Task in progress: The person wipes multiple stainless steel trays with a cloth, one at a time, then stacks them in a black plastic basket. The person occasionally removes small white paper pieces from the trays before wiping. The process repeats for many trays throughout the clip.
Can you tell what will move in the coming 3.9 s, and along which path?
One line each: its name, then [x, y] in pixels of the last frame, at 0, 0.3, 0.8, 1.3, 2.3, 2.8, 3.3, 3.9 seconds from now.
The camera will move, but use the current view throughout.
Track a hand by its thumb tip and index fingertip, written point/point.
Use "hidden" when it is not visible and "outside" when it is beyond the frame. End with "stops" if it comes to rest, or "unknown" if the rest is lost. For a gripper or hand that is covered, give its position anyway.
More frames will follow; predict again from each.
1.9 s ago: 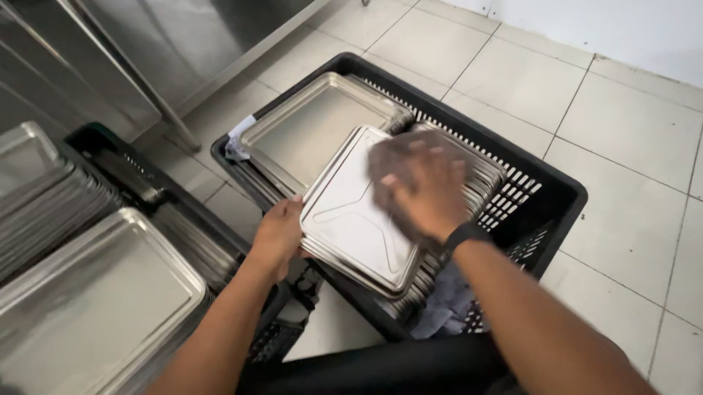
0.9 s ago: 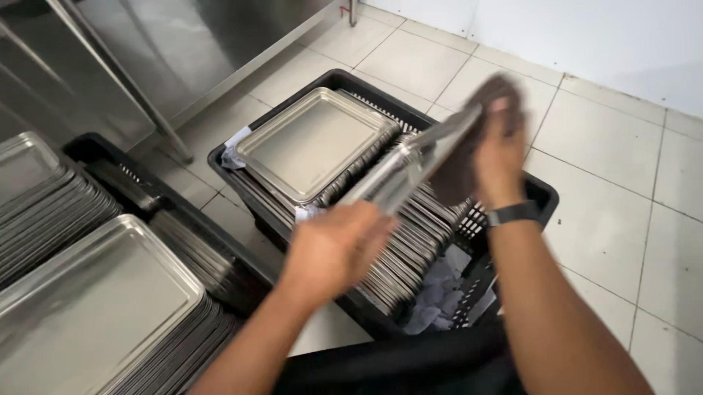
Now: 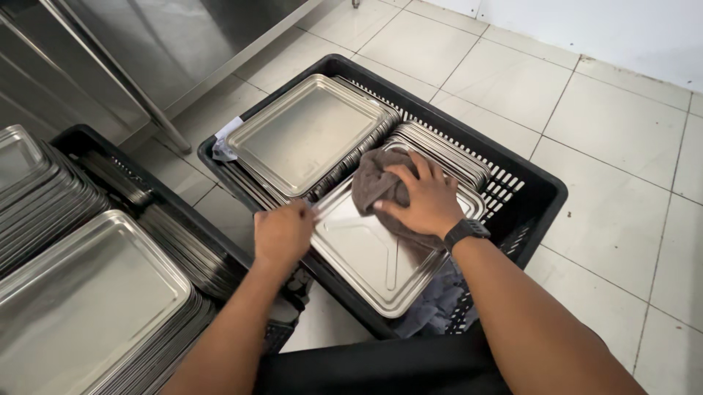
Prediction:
brown cloth: [387, 189] [351, 187] [381, 174] [313, 203] [267, 258] [309, 238] [370, 192] [361, 209]
bunch of embossed steel trays: [390, 236] [362, 233] [315, 217] [323, 201] [90, 321] [6, 357] [31, 352] [31, 344]
left hand: [315, 208]/[305, 215] [272, 184]/[283, 194] [252, 168]/[257, 185] [246, 167]/[253, 177] outside [132, 283]/[100, 273] [170, 248]/[140, 273] [163, 253]/[159, 261]
right hand: [382, 208]/[389, 168] [355, 196]/[363, 170] [371, 190]/[390, 162] [325, 234]/[331, 205] [261, 263]/[272, 218] [305, 238]/[314, 205] [364, 191]/[373, 165] [354, 209]/[367, 172]

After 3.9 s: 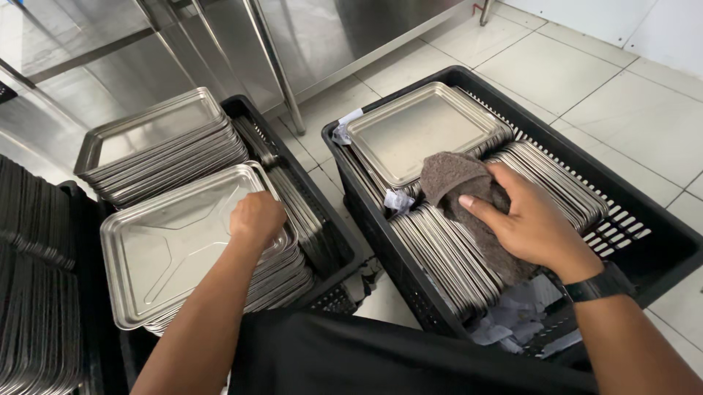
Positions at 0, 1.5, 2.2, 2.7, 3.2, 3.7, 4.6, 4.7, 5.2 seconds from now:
brown cloth: [467, 203] [468, 217] [459, 215] outside [576, 212] [560, 211] [609, 215] [620, 222] [628, 136]
bunch of embossed steel trays: [192, 244] [237, 220] stops
bunch of plain steel trays: [423, 132] [427, 124] [444, 124] [482, 172] [477, 112] [503, 113] [528, 106] [513, 119] [489, 186]
small white paper label: hidden hidden [528, 96] [577, 193] [535, 211] [523, 209] hidden hidden hidden
left hand: [275, 206]/[269, 213] [419, 170]/[407, 172] [374, 102]/[371, 118] [404, 104]/[402, 125] [432, 105]/[424, 84] [531, 223]/[531, 203] [531, 241]/[543, 231] [493, 170]/[483, 137] [415, 120]/[403, 151]
right hand: [462, 200]/[480, 169] [464, 220]/[461, 163] [460, 215]/[456, 179] outside [536, 167]/[533, 151] [552, 153]/[542, 153] [588, 155]/[583, 149] [583, 170]/[575, 164] [596, 163]/[674, 70]

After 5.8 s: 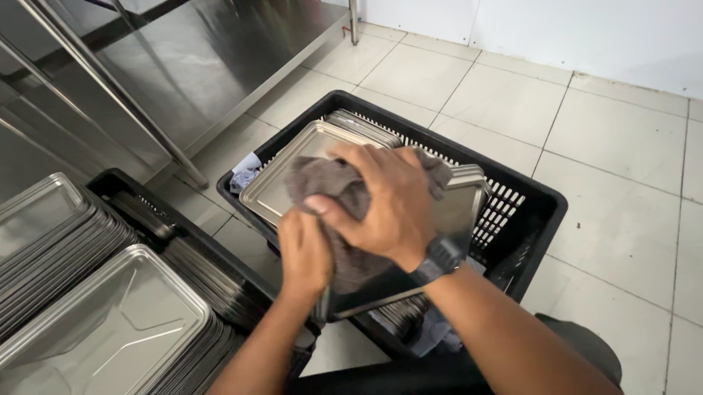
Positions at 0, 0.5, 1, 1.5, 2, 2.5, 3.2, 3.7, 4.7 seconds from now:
brown cloth: [341, 208] [442, 175] [433, 211] [414, 170] [409, 165] [426, 222] [418, 160] [407, 187] [394, 216]
bunch of plain steel trays: [401, 247] [388, 248] [371, 228] [388, 228] [382, 220] [358, 193] [329, 221] [330, 231] [322, 209]
left hand: [312, 209]/[319, 214] [319, 179]/[315, 219] [273, 181]/[291, 216] [316, 176]/[338, 182] [320, 154]/[325, 194] [269, 159]/[287, 193] [252, 168]/[256, 202] [247, 184]/[261, 191] [244, 179]/[264, 195]
right hand: [308, 206]/[334, 155] [461, 136]/[455, 137] [461, 161]/[443, 172] [370, 174]/[400, 123] [381, 145]/[415, 110] [454, 174]/[441, 175] [439, 143]/[448, 120] [421, 161]/[420, 154] [390, 213]/[410, 186]

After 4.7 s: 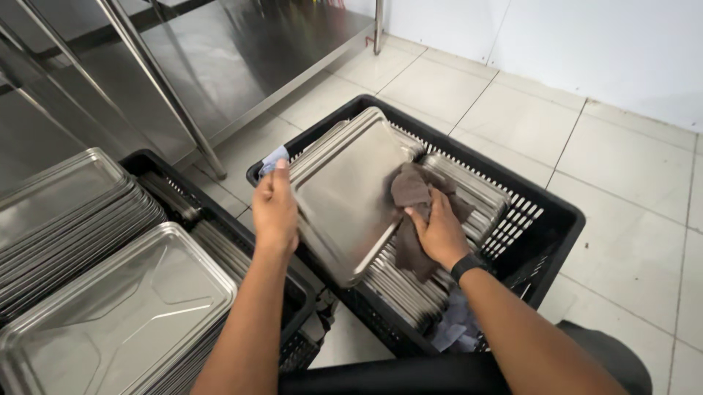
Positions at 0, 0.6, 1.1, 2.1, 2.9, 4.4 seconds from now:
brown cloth: [415, 211] [479, 172] [391, 206] [433, 199] [415, 162] [413, 200]
bunch of plain steel trays: [349, 197] [397, 227] [407, 243] [406, 234] [395, 217] [129, 307]
bunch of plain steel trays: [363, 137] [363, 137] [363, 137] [363, 137] [363, 137] [327, 166]
left hand: [281, 161]/[297, 179] [431, 322]/[417, 305] [335, 226]/[323, 227] [338, 233]/[322, 232] [326, 191]/[321, 193] [328, 221]/[319, 206]
right hand: [412, 208]/[433, 184] [480, 148]/[497, 129] [397, 223]/[399, 186] [432, 209]/[451, 189] [409, 172]/[433, 143] [405, 206]/[417, 177]

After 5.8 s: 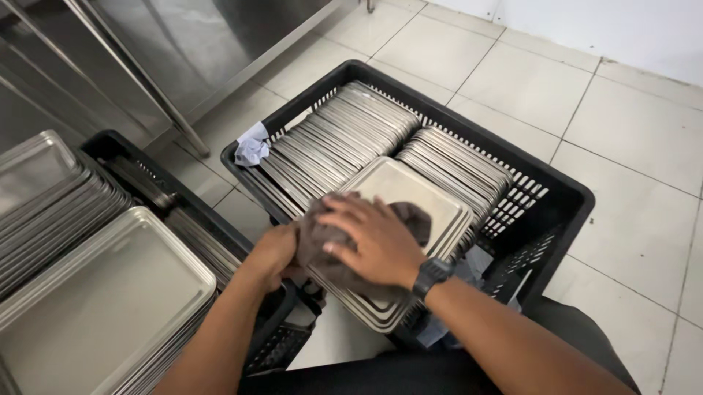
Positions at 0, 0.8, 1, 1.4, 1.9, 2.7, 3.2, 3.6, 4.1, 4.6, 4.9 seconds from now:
brown cloth: [346, 241] [358, 207] [365, 202] [441, 181] [526, 125] [377, 184] [354, 237] [402, 179] [449, 175] [292, 292] [314, 285]
bunch of plain steel trays: [390, 241] [391, 243] [389, 244] [383, 237] [348, 197] [367, 232] [378, 224] [371, 231] [332, 206] [90, 343] [93, 360]
left hand: [299, 222]/[312, 232] [300, 220]/[316, 239] [298, 222]/[306, 243] [301, 212]/[306, 226] [405, 243]/[383, 233] [305, 221]/[302, 232] [302, 207]/[303, 220] [315, 218]/[306, 229] [253, 177]/[251, 182] outside [114, 336]/[92, 307]
right hand: [330, 249]/[327, 223] [330, 241]/[329, 202] [341, 218]/[347, 188] [436, 172]/[455, 156] [547, 94]/[553, 86] [351, 217]/[353, 175] [329, 277]/[326, 240] [403, 193]/[407, 172] [428, 144]/[431, 130] [222, 295]/[238, 264] [255, 302]/[266, 265]

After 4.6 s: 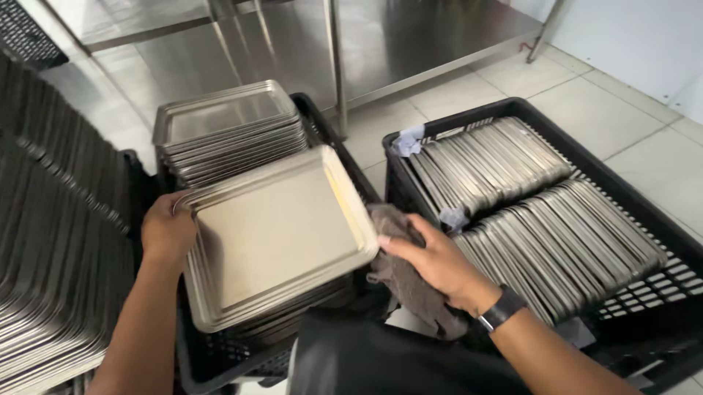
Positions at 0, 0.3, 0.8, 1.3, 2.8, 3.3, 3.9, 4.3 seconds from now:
brown cloth: [409, 269] [429, 271] [496, 250] [465, 178] stops
bunch of plain steel trays: [277, 236] [264, 251] [262, 230] [302, 213] hidden hidden hidden hidden
left hand: [185, 206]/[185, 193] [273, 243]/[264, 215] [313, 220]/[296, 201] [529, 240]/[533, 232] [618, 256]/[617, 224] [619, 255]/[616, 223] [620, 252]/[615, 225] [620, 244]/[618, 228]
right hand: [387, 239]/[389, 224] [404, 256]/[409, 234] [483, 237]/[486, 216] [584, 209]/[596, 187] [628, 230]/[630, 231] [622, 228]/[627, 223] [637, 242]/[636, 237] [643, 256]/[651, 235]

